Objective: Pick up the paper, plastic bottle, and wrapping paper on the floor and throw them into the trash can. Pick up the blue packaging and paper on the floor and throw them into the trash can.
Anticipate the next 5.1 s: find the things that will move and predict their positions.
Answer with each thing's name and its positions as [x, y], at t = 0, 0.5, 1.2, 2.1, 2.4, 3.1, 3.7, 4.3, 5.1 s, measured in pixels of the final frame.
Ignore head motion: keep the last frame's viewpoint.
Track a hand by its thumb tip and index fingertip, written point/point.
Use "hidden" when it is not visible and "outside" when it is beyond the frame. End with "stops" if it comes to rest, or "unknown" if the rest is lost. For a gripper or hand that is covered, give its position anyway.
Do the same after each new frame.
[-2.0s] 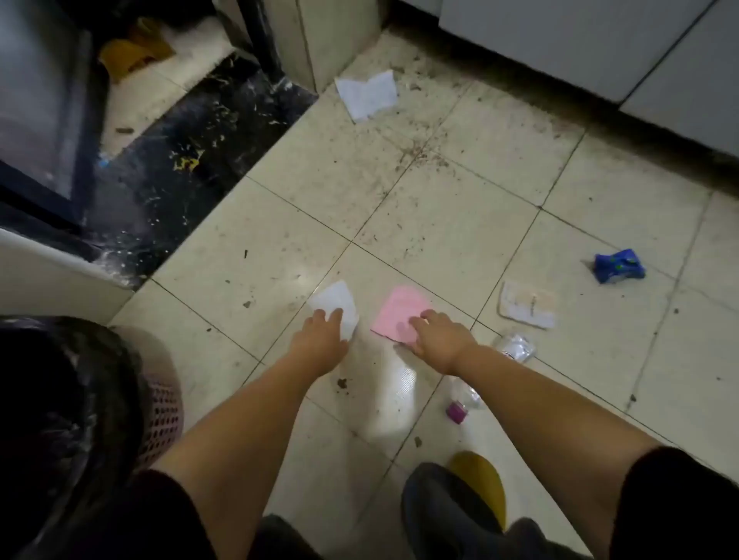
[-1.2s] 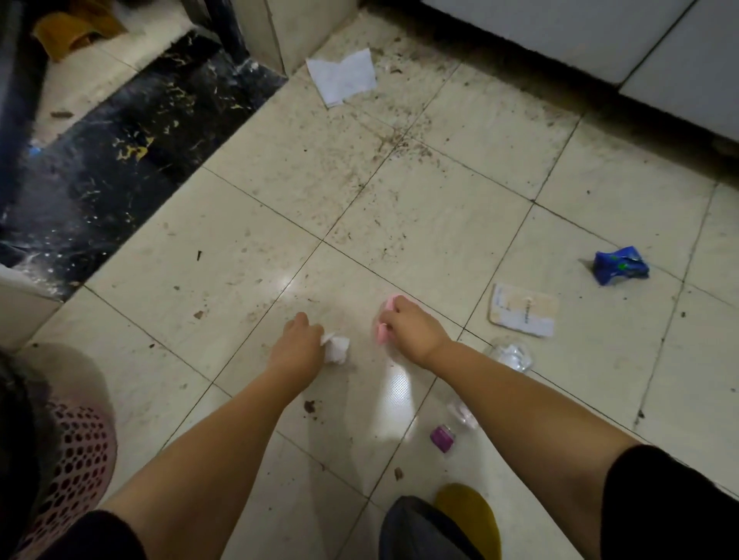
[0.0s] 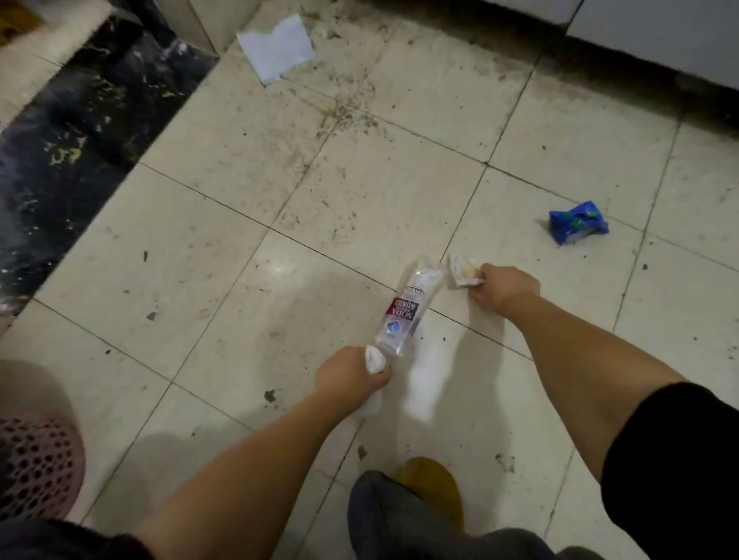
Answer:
white paper tissue: [373, 375] [52, 252] outside outside outside outside stops
pink paper: hidden [171, 124] outside outside outside outside stops
clear plastic bottle with purple cap: [404, 309] outside hidden outside stops
beige and white wrapper: [465, 271] [133, 57] outside outside outside outside stops
blue packaging: [577, 222] [577, 222] [577, 222] [577, 222] [577, 222] [577, 222] [577, 222] [577, 222] [579, 136]
left hand: [393, 368]/[373, 366] [50, 225]/[51, 240] outside outside outside outside outside [437, 204]/[418, 179] [498, 121]/[476, 103]
right hand: [476, 286]/[485, 279] [152, 91]/[175, 95] outside outside outside outside [26, 28]/[112, 45] [575, 203]/[580, 191] [581, 141]/[579, 153]

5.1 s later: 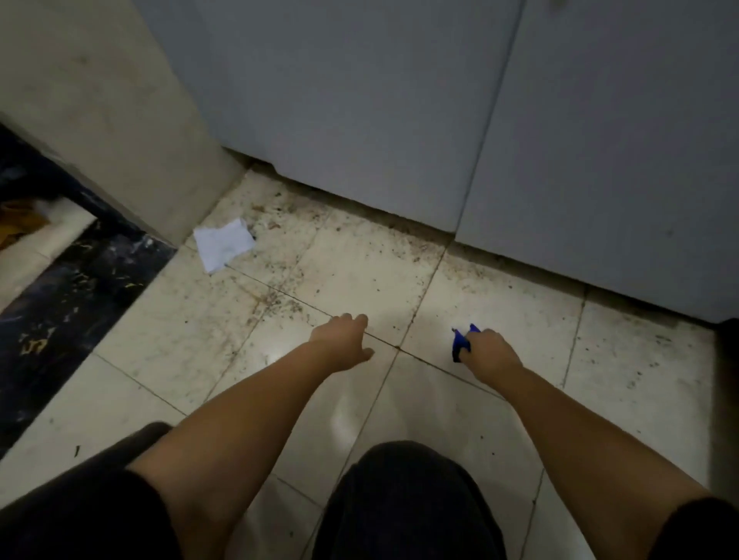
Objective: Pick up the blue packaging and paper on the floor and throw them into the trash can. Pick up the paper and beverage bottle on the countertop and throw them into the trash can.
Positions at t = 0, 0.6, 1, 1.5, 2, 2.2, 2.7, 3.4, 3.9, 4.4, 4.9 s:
blue packaging: [463, 343] [309, 244] [317, 248] [274, 237] [2, 411] outside outside outside stops
white paper tissue: [223, 244] [223, 244] [227, 249] [213, 238] outside outside outside outside stops
left hand: [374, 348]/[361, 321] [246, 256]/[240, 238] [241, 246]/[241, 228] [168, 223]/[179, 225] outside outside outside unknown
right hand: [465, 348]/[470, 353] [306, 243]/[315, 247] [312, 248]/[321, 252] [268, 240]/[278, 243] outside/[12, 413] outside outside unknown

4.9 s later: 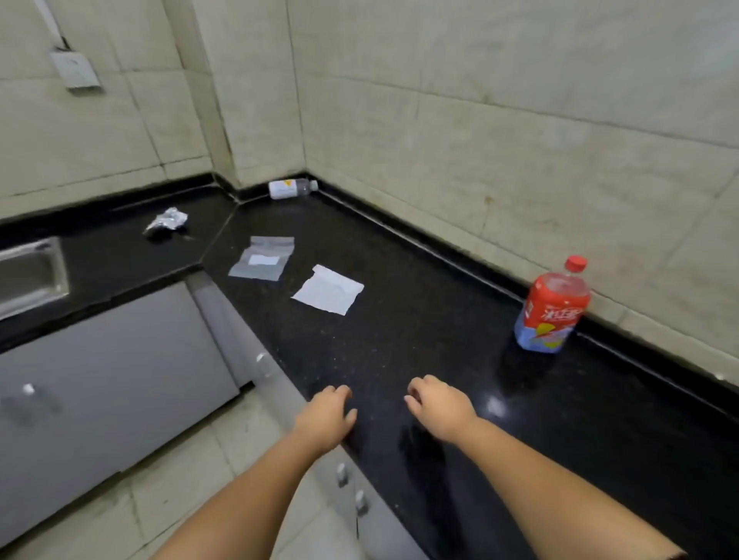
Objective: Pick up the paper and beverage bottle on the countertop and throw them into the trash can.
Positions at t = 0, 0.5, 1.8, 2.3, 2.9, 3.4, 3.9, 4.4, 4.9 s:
white paper sheet: [328, 290] [328, 290] [336, 346] outside hidden outside outside stops
red-labeled beverage bottle: [552, 309] [552, 309] [457, 311] [118, 518] hidden outside hidden hidden hidden
left hand: [355, 407]/[348, 397] [369, 326]/[366, 319] [332, 344]/[327, 347] outside unknown
right hand: [405, 393]/[412, 394] [436, 308]/[440, 309] [477, 289]/[476, 270] [144, 484]/[145, 460] unknown

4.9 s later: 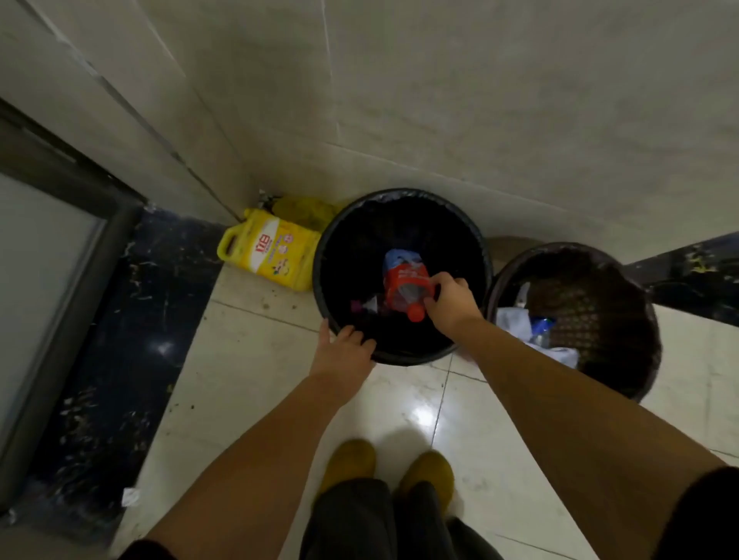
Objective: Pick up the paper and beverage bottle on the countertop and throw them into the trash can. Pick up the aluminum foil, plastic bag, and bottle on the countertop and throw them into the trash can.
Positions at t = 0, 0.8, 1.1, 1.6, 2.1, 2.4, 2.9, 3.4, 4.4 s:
red-labeled beverage bottle: [406, 284] [419, 302] stops

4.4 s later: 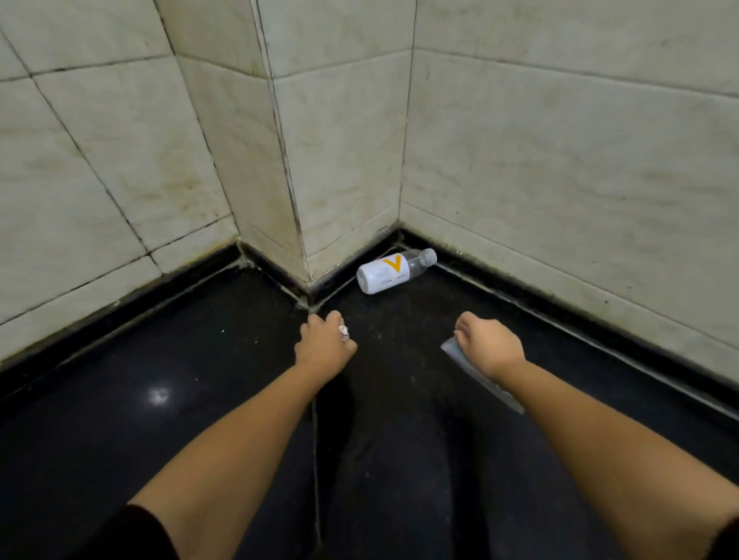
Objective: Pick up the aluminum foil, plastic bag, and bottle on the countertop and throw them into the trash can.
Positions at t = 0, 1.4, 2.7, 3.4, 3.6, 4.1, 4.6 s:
crumpled aluminum foil: [343, 334] [356, 310] hidden hidden hidden hidden hidden
clear plastic bag: [476, 372] [491, 304] hidden hidden hidden hidden hidden
white-labeled bottle with orange V: [395, 270] [421, 256] hidden hidden hidden hidden hidden
left hand: [350, 343]/[338, 328] [362, 318]/[353, 304] unknown
right hand: [459, 328]/[462, 334] [460, 266]/[466, 249] unknown

